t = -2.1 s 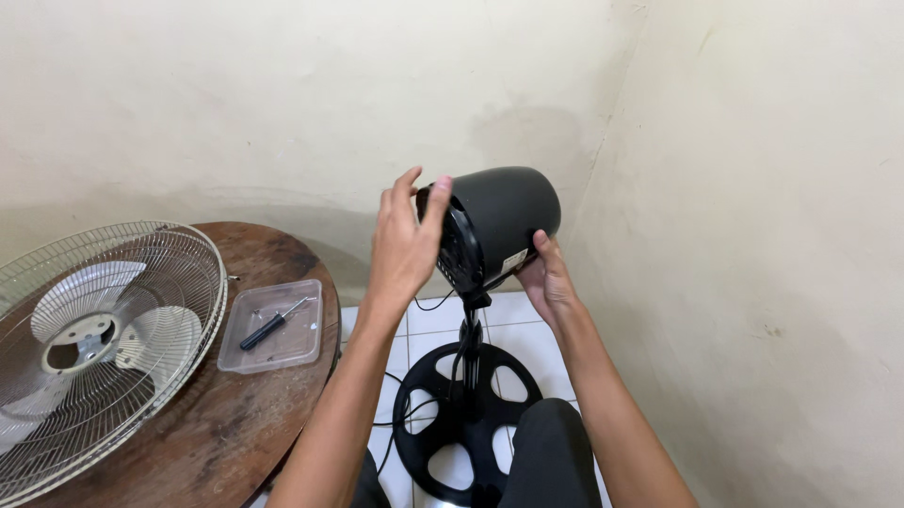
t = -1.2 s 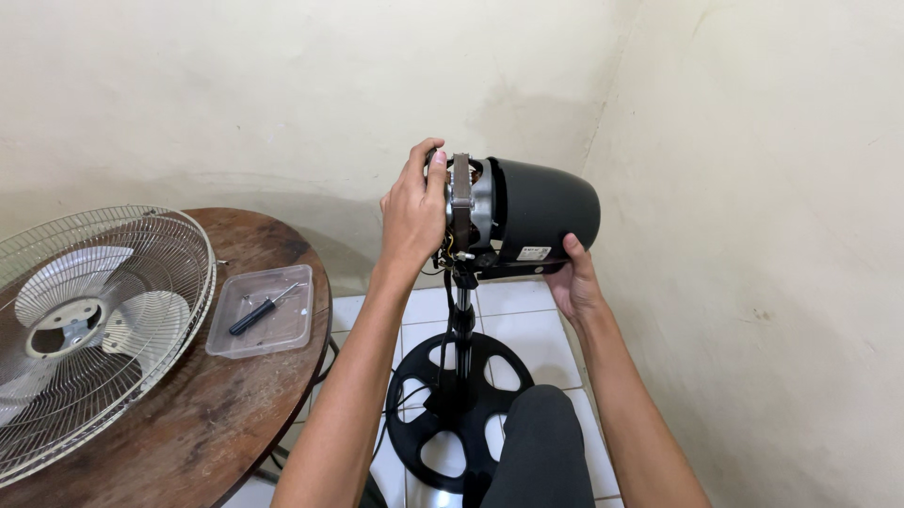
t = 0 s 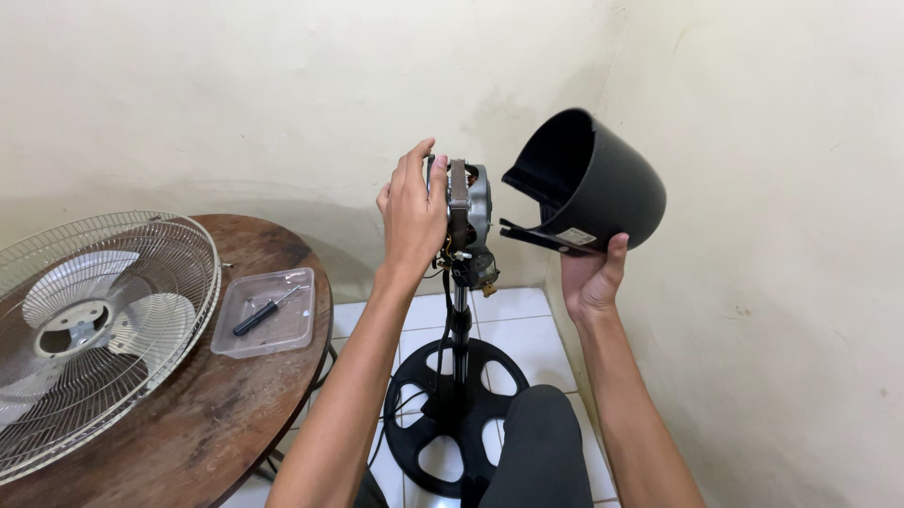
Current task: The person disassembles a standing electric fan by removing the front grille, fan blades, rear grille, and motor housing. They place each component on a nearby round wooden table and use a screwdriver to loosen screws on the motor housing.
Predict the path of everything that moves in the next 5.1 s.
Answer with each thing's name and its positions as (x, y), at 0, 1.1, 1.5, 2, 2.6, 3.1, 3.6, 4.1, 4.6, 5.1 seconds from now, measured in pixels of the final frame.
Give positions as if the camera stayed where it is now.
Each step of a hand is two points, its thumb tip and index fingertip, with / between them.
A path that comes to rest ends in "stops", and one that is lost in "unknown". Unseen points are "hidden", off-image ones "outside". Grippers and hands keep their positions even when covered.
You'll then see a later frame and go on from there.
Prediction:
black plastic motor cover: (590, 186) (237, 206) (268, 238) (257, 241) (244, 249) (254, 249) stops
black-handled screwdriver: (266, 312) (266, 312) (266, 312) (266, 312) (266, 312) (281, 314) (287, 322) (275, 260) (395, 215) (400, 201)
fan motor on black stand: (460, 209) (439, 236) (439, 236) (439, 236) (439, 236) (439, 236) (439, 236) (432, 242) (430, 248) (419, 225)
left hand: (440, 159)/(432, 142) (162, 225)/(166, 201) (236, 253)/(227, 231) (238, 243)/(224, 234) (223, 254)/(203, 244) (277, 330)/(272, 317) (280, 329)/(272, 323) (282, 261)/(275, 261) (433, 235)/(414, 203) (422, 205)/(414, 192)
right hand: (622, 240)/(593, 199) (246, 261)/(279, 154) (269, 273)/(292, 205) (260, 263)/(274, 212) (271, 264)/(275, 225) (302, 328)/(297, 299) (315, 290)/(305, 266) (423, 251)/(444, 200) (455, 248)/(442, 205) (443, 220)/(446, 171)

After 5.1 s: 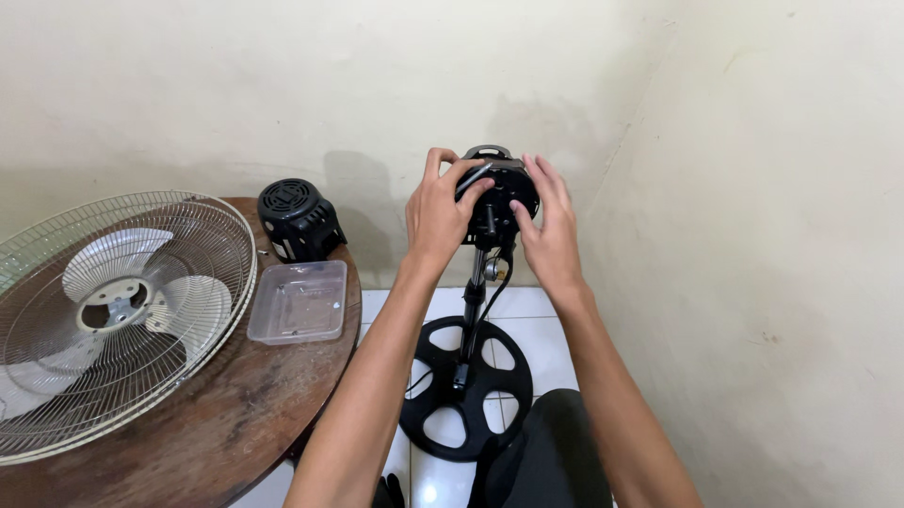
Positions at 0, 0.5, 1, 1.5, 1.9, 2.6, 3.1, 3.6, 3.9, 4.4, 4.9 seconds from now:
black-handled screwdriver: (470, 176) (468, 172) (460, 175) (430, 202) (444, 214) (447, 208) (449, 197) (452, 188) stops
fan motor on black stand: (494, 202) (496, 188) (494, 188) (488, 185) (484, 192) stops
left hand: (491, 182)/(481, 168) (478, 173)/(477, 158) (469, 175)/(465, 153) (441, 215)/(441, 205) (456, 212)/(458, 174) (452, 212)/(454, 181) (452, 197)/(442, 196) (448, 187)/(446, 194) (448, 203)/(437, 185) (450, 197)/(430, 196) (437, 191)/(429, 193)
right hand: (514, 198)/(524, 149) (510, 366)/(510, 345) (520, 376)/(521, 345) (526, 204)/(543, 156) (455, 143)/(453, 144) (459, 160)/(454, 159) (465, 181)/(457, 163) (464, 186)/(463, 154) stops

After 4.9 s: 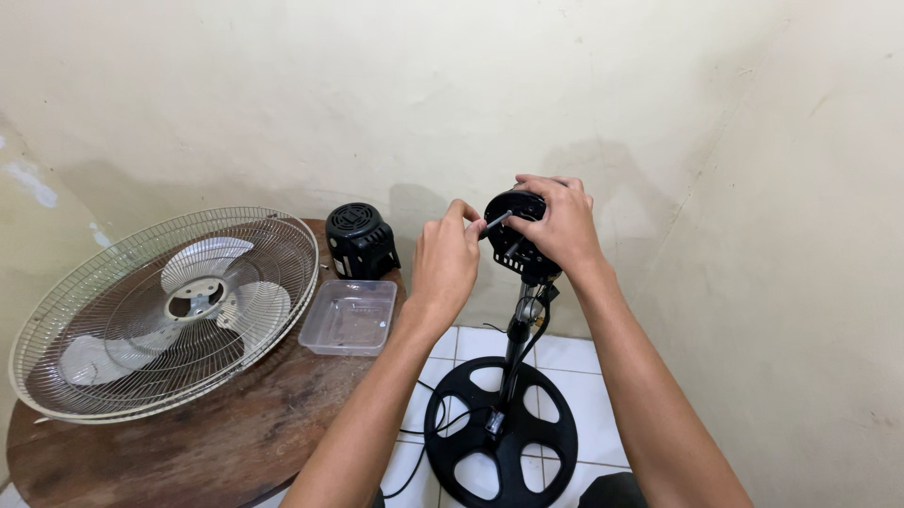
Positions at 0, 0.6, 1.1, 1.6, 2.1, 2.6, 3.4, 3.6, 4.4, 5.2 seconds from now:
left hand: (481, 226)/(474, 228) (478, 233)/(472, 229) (480, 233)/(476, 221) (475, 216)/(479, 222) (487, 228)/(483, 212) (488, 237)/(472, 222) stops

